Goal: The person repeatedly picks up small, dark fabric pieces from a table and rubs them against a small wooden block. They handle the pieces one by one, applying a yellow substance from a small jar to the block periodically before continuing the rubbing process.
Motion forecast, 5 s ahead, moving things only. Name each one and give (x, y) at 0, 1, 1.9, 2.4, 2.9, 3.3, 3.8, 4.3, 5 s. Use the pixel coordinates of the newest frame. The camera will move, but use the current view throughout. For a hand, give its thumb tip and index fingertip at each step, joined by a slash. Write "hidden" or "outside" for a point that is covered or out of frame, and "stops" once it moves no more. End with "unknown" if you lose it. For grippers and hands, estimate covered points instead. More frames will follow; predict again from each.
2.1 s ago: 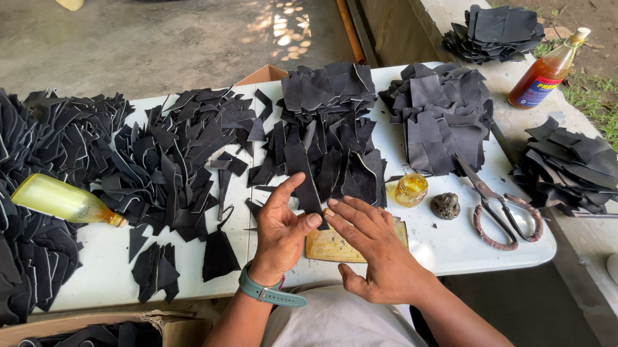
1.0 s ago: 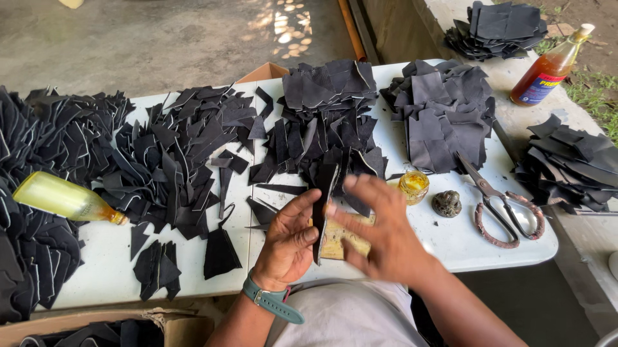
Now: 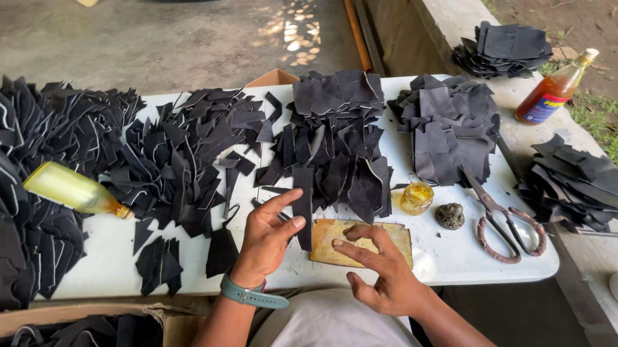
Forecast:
wide black fabric strip: (303, 203) (269, 161) (259, 183) (246, 169) (285, 139) hidden hidden hidden hidden
narrow tapered black fabric strip: (276, 190) (276, 190) (276, 190) (276, 190) (276, 190) (276, 190) (284, 189) (289, 187) (297, 209)
small glass jar of yellow glue: (417, 198) (417, 198) (417, 198) (417, 198) (417, 198) (417, 198) (417, 198) (405, 195) (416, 196)
left hand: (304, 221)/(302, 193) (269, 167)/(264, 158) (262, 189)/(260, 181) (246, 172)/(243, 164) (288, 140)/(289, 134) (286, 180)/(292, 175) (280, 199)/(279, 192) (300, 207)/(300, 194) (313, 215)/(312, 196)
right hand: (352, 282)/(334, 248) (379, 236)/(389, 192) (370, 242)/(373, 201) (369, 240)/(371, 200) (365, 243)/(366, 204) (376, 238)/(375, 203) (419, 206)/(418, 181) (411, 212)/(405, 202) (424, 210)/(425, 184)

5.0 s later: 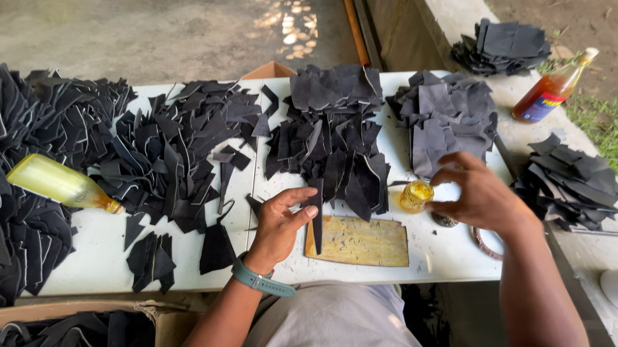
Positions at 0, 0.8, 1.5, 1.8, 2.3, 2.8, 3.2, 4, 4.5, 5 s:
narrow tapered black fabric strip: (317, 212) (347, 230) (343, 227) (346, 227) (340, 205) (345, 217) (339, 205) (317, 196) (321, 198) (337, 205)
left hand: (315, 210)/(315, 191) (335, 224)/(341, 198) (328, 230)/(333, 199) (332, 228)/(336, 196) (332, 230)/(327, 173) (333, 242)/(334, 182) (327, 235)/(328, 177) (318, 219)/(314, 193) (317, 218)/(316, 188) (326, 222)/(328, 189)
right hand: (429, 210)/(431, 184) (370, 262)/(357, 214) (369, 268)/(363, 219) (358, 260)/(350, 210) (355, 271)/(344, 234) (356, 261)/(347, 217) (352, 280)/(340, 246) (420, 210)/(420, 201) (409, 216)/(405, 173) (363, 239)/(336, 216)

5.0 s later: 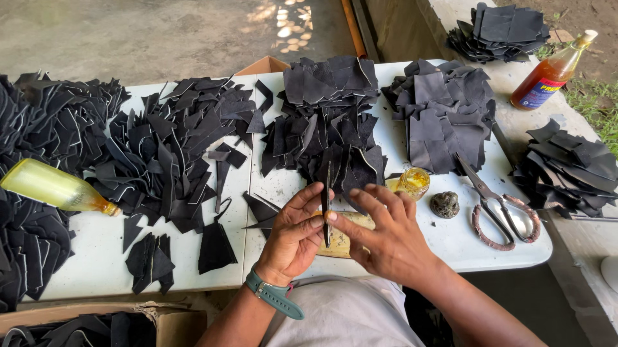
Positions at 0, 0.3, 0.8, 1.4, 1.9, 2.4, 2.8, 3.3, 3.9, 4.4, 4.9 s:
narrow tapered black fabric strip: (326, 203) (320, 202) (309, 212) (267, 133) hidden hidden hidden hidden hidden hidden hidden
small glass jar of yellow glue: (413, 183) (413, 183) (413, 183) (413, 183) (413, 183) (412, 179) (422, 188) (394, 186) (421, 181) (408, 176) (413, 179)
yellowish glass glue bottle: (55, 186) (55, 186) (55, 186) (55, 186) (55, 186) (55, 186) (55, 186) (55, 186) (64, 182) (97, 110) (429, 86)
small pale bottle stopper: (118, 212) (118, 212) (118, 212) (118, 212) (118, 212) (118, 212) (118, 212) (118, 212) (123, 210) (159, 154) (270, 154)
left hand: (319, 220)/(320, 187) (316, 219)/(317, 186) (304, 220)/(304, 195) (274, 131)/(274, 128) (291, 272)/(298, 273) outside (203, 310)/(211, 305) (166, 179)/(145, 172) (93, 179)/(69, 191) (117, 128)/(90, 114) (414, 149)/(390, 98)
right hand: (357, 236)/(329, 214) (351, 258)/(327, 237) (364, 229)/(352, 197) (365, 244)/(366, 205) (374, 229)/(376, 193) (399, 198)/(432, 154) (409, 195)/(447, 150) (387, 194)/(429, 148) (411, 191)/(444, 140) (399, 194)/(421, 137) (435, 175)/(496, 65)

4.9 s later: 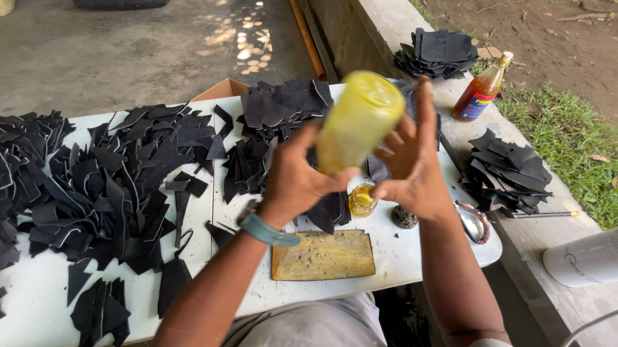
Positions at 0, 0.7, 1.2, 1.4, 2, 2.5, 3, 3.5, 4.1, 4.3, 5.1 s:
yellowish glass glue bottle: (355, 125) (429, 116) (431, 117) stops
small pale bottle stopper: (220, 182) (363, 172) (364, 174) (360, 170) stops
left hand: (359, 172)/(334, 123) (353, 167)/(367, 179) (355, 163)/(369, 181) (360, 175)/(356, 177) (357, 179)/(354, 166) (361, 180)/(357, 166) stops
right hand: (379, 198)/(426, 91) (426, 129)/(440, 88) (429, 129)/(445, 87) (433, 124)/(454, 88) (418, 138)/(467, 85) (417, 139)/(467, 86) (417, 141)/(469, 85) (419, 140)/(464, 87) (417, 140)/(453, 91) (419, 139)/(456, 91) (421, 141)/(460, 91)

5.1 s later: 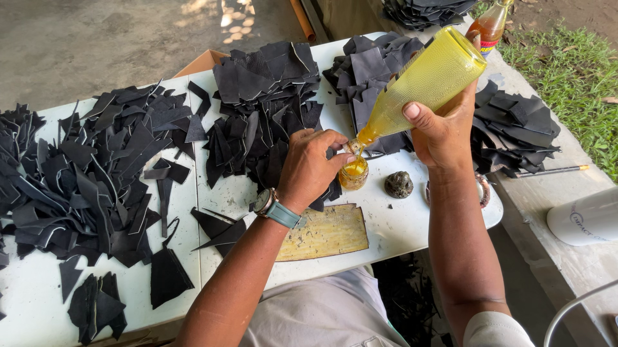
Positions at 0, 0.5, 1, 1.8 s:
right hand: (407, 109)/(455, 44) (412, 108)/(446, 51) (411, 110)/(436, 59) (409, 112)/(430, 64)

